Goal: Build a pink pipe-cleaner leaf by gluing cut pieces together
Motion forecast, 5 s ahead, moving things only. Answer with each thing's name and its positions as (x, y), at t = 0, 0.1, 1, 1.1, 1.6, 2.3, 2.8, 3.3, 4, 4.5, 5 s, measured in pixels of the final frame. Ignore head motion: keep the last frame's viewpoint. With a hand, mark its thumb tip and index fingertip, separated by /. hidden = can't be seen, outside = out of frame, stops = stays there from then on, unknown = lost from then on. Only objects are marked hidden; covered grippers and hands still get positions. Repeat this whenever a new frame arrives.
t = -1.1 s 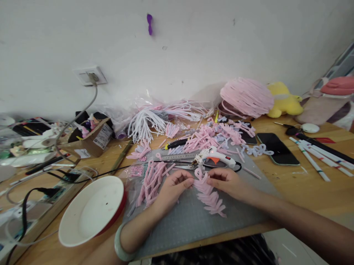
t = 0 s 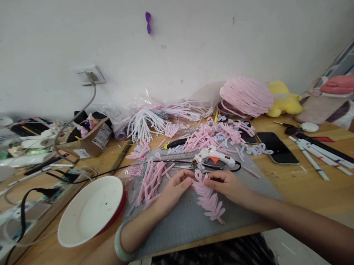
pink pipe-cleaner leaf: (208, 198) (206, 199) (198, 203) (198, 203) (197, 195) (197, 196) (195, 195) (197, 197) (199, 201) (200, 199) (197, 198)
left hand: (195, 179)/(196, 180) (202, 186)/(198, 183) (201, 184)/(195, 189) (202, 184)/(196, 189) (196, 177)/(190, 183) (202, 188)/(194, 181) (200, 185)/(195, 179) (201, 187)/(199, 180) (205, 191)/(203, 184) (205, 189)/(199, 182) (204, 186)/(197, 183)
right hand: (204, 182)/(208, 190) (202, 184)/(206, 191) (203, 184)/(206, 191) (203, 183)/(206, 191) (202, 184)/(205, 186) (201, 185)/(204, 187) (202, 189)/(207, 190) (203, 188)/(206, 187) (202, 186)/(205, 193) stops

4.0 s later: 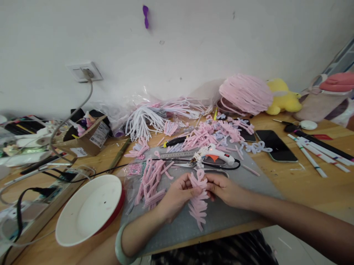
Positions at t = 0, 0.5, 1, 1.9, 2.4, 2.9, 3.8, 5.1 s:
pink pipe-cleaner leaf: (199, 199) (199, 197) (197, 196) (198, 197) (202, 199) (204, 205) (205, 205) (207, 202)
left hand: (204, 189)/(203, 182) (204, 187)/(198, 180) (203, 184)/(196, 181) (204, 186)/(198, 183) (202, 184)/(196, 187) (201, 183)/(198, 186) (200, 185)/(198, 189) (203, 190)/(198, 191)
right hand: (201, 184)/(204, 191) (201, 182)/(204, 185) (200, 184)/(205, 188) (201, 183)/(201, 182) (201, 183)/(204, 186) (200, 191)/(206, 192) (201, 190)/(205, 192) (201, 188)/(206, 188)

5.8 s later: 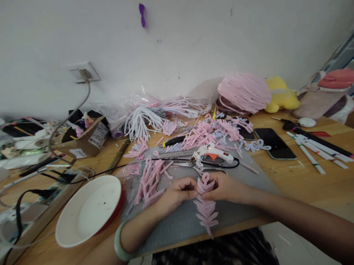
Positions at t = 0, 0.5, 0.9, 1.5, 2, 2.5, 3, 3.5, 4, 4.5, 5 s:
pink pipe-cleaner leaf: (206, 204) (202, 190) (200, 188) (193, 186) (195, 188) (196, 192) (196, 191) (196, 191) (196, 191) (201, 190) (203, 188)
left hand: (202, 194)/(198, 194) (200, 185)/(200, 179) (199, 183)/(199, 173) (199, 185)/(199, 180) (199, 185)/(199, 181) (201, 187)/(201, 184) (200, 185)/(201, 180) (201, 186)/(202, 182) (203, 190)/(202, 185) (200, 184)/(199, 187) (197, 183)/(195, 187)
right hand: (203, 199)/(204, 192) (206, 173)/(204, 170) (202, 180)/(207, 178) (201, 181)/(206, 186) (203, 176)/(204, 175) (202, 185)/(203, 183) (201, 184)/(203, 184) (203, 183)/(206, 188) (208, 177)/(204, 170) (201, 180)/(203, 179) (202, 177)/(201, 178)

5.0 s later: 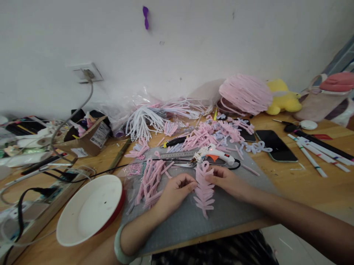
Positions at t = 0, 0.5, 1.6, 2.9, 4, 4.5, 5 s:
pink pipe-cleaner leaf: (204, 189) (204, 184) (203, 184) (195, 181) (197, 181) (193, 179) (196, 182)
left hand: (198, 184)/(196, 188) (200, 183)/(195, 185) (198, 180)/(196, 184) (202, 186)/(201, 183) (203, 187)/(200, 180) (198, 181)/(197, 174) (204, 189)/(201, 179)
right hand: (204, 178)/(202, 179) (202, 180)/(200, 178) (202, 183)/(202, 183) (204, 182)/(202, 183) (203, 187)/(200, 189) (205, 178)/(206, 180) (203, 184)/(206, 187)

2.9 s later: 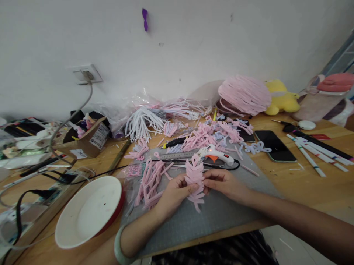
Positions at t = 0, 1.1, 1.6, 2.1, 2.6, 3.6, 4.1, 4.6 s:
left hand: (202, 186)/(200, 183) (202, 187)/(199, 181) (197, 182)/(196, 175) (203, 190)/(201, 179) (204, 194)/(202, 185) (201, 186)/(200, 178) (203, 192)/(203, 181) (204, 193)/(202, 181)
right hand: (203, 183)/(201, 184) (203, 187)/(199, 189) (204, 179)/(205, 180) (203, 185)/(205, 188) (205, 193)/(206, 196) (200, 188)/(202, 191) (202, 191)/(203, 194) (201, 187)/(203, 192)

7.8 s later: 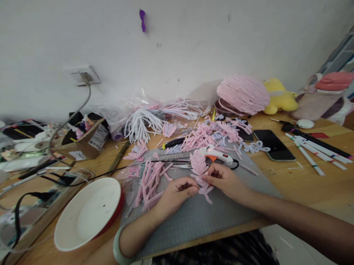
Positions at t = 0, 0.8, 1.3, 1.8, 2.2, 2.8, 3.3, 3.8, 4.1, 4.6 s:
pink pipe-cleaner leaf: (201, 175) (198, 179) (196, 179) (196, 180) (200, 179) (198, 181) (198, 182) (197, 184) (197, 186) (188, 176)
left hand: (201, 188)/(197, 192) (199, 183)/(196, 185) (198, 186)/(198, 180) (198, 189)/(199, 179) (203, 196)/(202, 180) (202, 188)/(202, 178) (202, 188)/(200, 175) (198, 181)/(198, 175) (203, 190)/(201, 179) (192, 178)/(191, 172)
right hand: (201, 177)/(209, 178) (200, 182)/(203, 181) (199, 187)/(200, 180) (200, 186)/(199, 178) (200, 188)/(198, 177) (198, 192)/(196, 179) (198, 189)/(194, 179) (200, 180)/(201, 186) (201, 179)/(198, 184) (201, 189)/(203, 188)

